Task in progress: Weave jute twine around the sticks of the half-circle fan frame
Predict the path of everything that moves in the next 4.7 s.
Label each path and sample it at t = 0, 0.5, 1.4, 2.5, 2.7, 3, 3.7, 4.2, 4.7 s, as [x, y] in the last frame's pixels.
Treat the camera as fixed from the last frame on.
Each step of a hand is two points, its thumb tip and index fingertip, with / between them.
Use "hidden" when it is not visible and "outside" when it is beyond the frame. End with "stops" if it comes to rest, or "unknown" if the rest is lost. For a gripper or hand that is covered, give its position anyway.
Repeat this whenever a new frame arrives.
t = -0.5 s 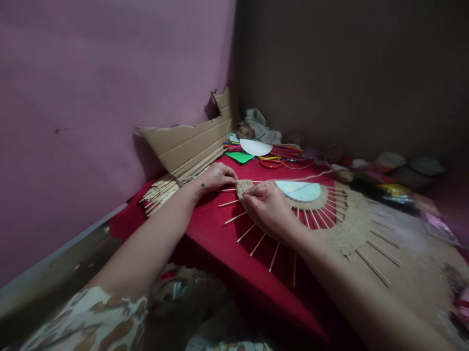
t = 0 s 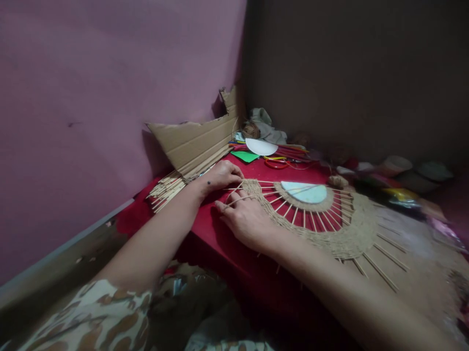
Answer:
jute twine strand: [227, 203] [225, 216] [233, 212] [256, 213] [255, 216] [254, 218] [253, 220] [256, 222] [258, 220]
left hand: [241, 182]/[244, 183] [240, 182]/[245, 183] [241, 179]/[244, 180] [242, 182]/[244, 183] [242, 182]/[244, 184] [243, 185]/[244, 185] [243, 187]/[245, 182] [240, 168]/[242, 169] [254, 216]/[257, 218]
right hand: [219, 215]/[215, 204] [211, 234]/[219, 215] [226, 219]/[228, 218] [259, 218]/[257, 225] [258, 220]/[256, 228] [258, 220]/[256, 229] [258, 224]/[255, 230] [258, 225]/[258, 232] [260, 224]/[261, 231]

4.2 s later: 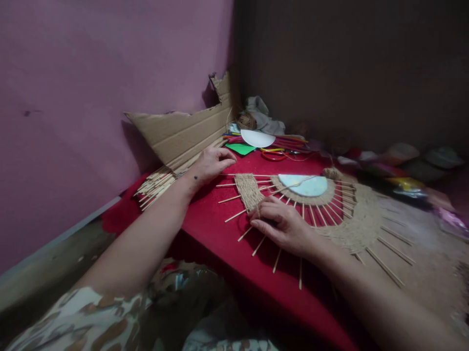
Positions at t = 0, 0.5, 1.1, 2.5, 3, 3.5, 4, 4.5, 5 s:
jute twine strand: [250, 218] [253, 216] [247, 230] [281, 232] [286, 239] [302, 249] [291, 264] [294, 268] [295, 269]
left hand: [234, 162]/[236, 162] [248, 212]/[252, 213] [242, 220]/[248, 224] [239, 221]/[250, 217] [262, 232]/[270, 226] [271, 251]/[276, 241] [272, 251]/[274, 245] [287, 260]/[285, 257] [289, 261]/[282, 254]
right hand: [253, 222]/[253, 229] [255, 220]/[256, 228] [248, 239]/[248, 246] [281, 248]/[293, 256] [288, 255]/[289, 261] [300, 273]/[300, 281] [289, 291]/[285, 300] [293, 297]/[284, 299] [296, 303]/[285, 306]

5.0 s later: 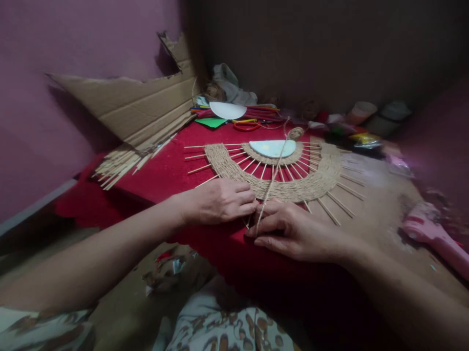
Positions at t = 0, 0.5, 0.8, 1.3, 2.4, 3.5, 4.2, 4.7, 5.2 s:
jute twine strand: [259, 217] [260, 219] [260, 218] [262, 218] [281, 184] [268, 179] [274, 175] [266, 199] [250, 218]
left hand: [253, 211]/[251, 210] [251, 213]/[249, 211] [248, 217]/[252, 217] [247, 215]/[250, 216] [224, 188]/[229, 169] [235, 172]/[237, 171] [250, 184]/[245, 189] [247, 186]/[242, 192] [245, 201]/[246, 198]
right hand: [258, 242]/[249, 247] [258, 237]/[251, 243] [258, 239]/[254, 249] [261, 235]/[260, 245] [281, 187]/[278, 196] [269, 183]/[266, 192] [270, 189]/[256, 183] [270, 203]/[268, 208] [261, 225]/[260, 233]

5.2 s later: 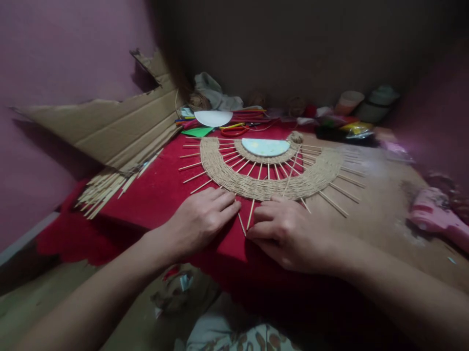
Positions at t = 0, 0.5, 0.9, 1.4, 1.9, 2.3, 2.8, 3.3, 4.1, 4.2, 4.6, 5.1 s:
jute twine strand: [245, 231] [265, 214] [289, 196] [296, 211] [297, 230] [297, 231] [298, 232] [305, 198] [308, 179] [304, 182] [281, 183] [283, 183]
left hand: [237, 214]/[239, 209] [232, 214]/[241, 206] [231, 211]/[240, 202] [273, 205]/[272, 210] [274, 204]/[266, 216] [275, 205]/[268, 215] [274, 204]/[266, 216] [276, 206]/[274, 215] [266, 190]/[270, 187] [263, 190]/[268, 188] [235, 188]/[249, 181] [278, 198]/[273, 187]
right hand: [258, 238]/[258, 246] [274, 214]/[275, 222] [295, 199]/[299, 207] [307, 213]/[301, 221] [315, 234]/[320, 250] [309, 231]/[310, 245] [311, 233]/[306, 247] [318, 194]/[311, 199] [312, 186]/[308, 192] [308, 188]/[305, 195] [287, 190]/[283, 197] [287, 190]/[287, 198]

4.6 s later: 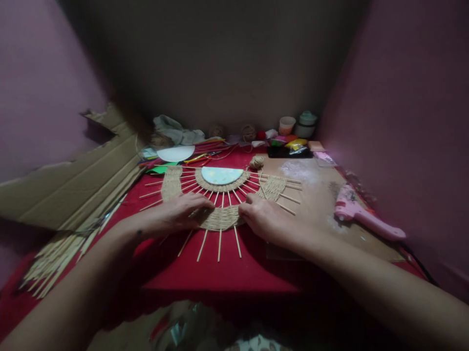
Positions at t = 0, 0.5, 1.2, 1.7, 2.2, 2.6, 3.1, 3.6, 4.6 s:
jute twine strand: [241, 208] [243, 207] [259, 169] [274, 95] [274, 141] [243, 201] [258, 215] [267, 236] [271, 241]
small jute twine ball: [256, 163] [256, 163] [256, 163] [243, 149] [254, 150] stops
left hand: [201, 222]/[214, 211] [240, 221]/[235, 212] [243, 222]/[237, 212] [242, 224]/[237, 212] [242, 226]/[238, 212] [241, 222]/[240, 209] [242, 224]/[239, 210] [241, 231]/[239, 210] [249, 216]/[252, 212]
right hand: [246, 213]/[245, 219] [246, 213]/[248, 219] [263, 155]/[259, 159] [263, 55]/[265, 69] [278, 136]/[267, 135] [247, 204]/[239, 204] [262, 214]/[259, 218] [278, 234]/[275, 241] [282, 241]/[278, 246]

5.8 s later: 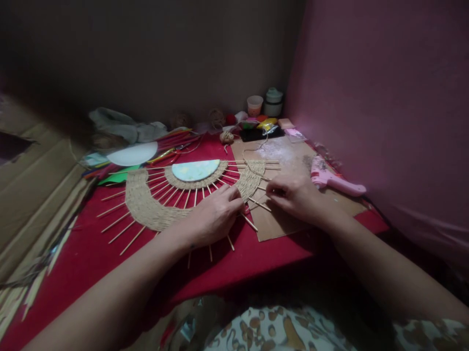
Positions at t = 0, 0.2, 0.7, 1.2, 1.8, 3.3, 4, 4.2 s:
half-circle woven stick fan frame: [196, 191] [196, 191] [196, 191] [196, 191] [196, 191] [196, 191] [191, 204] [193, 202]
jute twine strand: [265, 200] [265, 196] [267, 193] [267, 189] [273, 191] [274, 169] [262, 183] [262, 187]
left hand: [238, 208]/[243, 214] [241, 213]/[243, 213] [240, 208]/[244, 208] [259, 201]/[257, 202] [255, 200]/[255, 197] [251, 214]/[253, 213] [241, 236]/[243, 237] [253, 206]/[247, 212]
right hand: [270, 194]/[268, 197] [270, 193]/[269, 196] [272, 192]/[269, 195] [271, 192]/[269, 194] [278, 190]/[274, 194] [279, 170]/[277, 177] [266, 183]/[266, 187] [267, 184]/[267, 187]

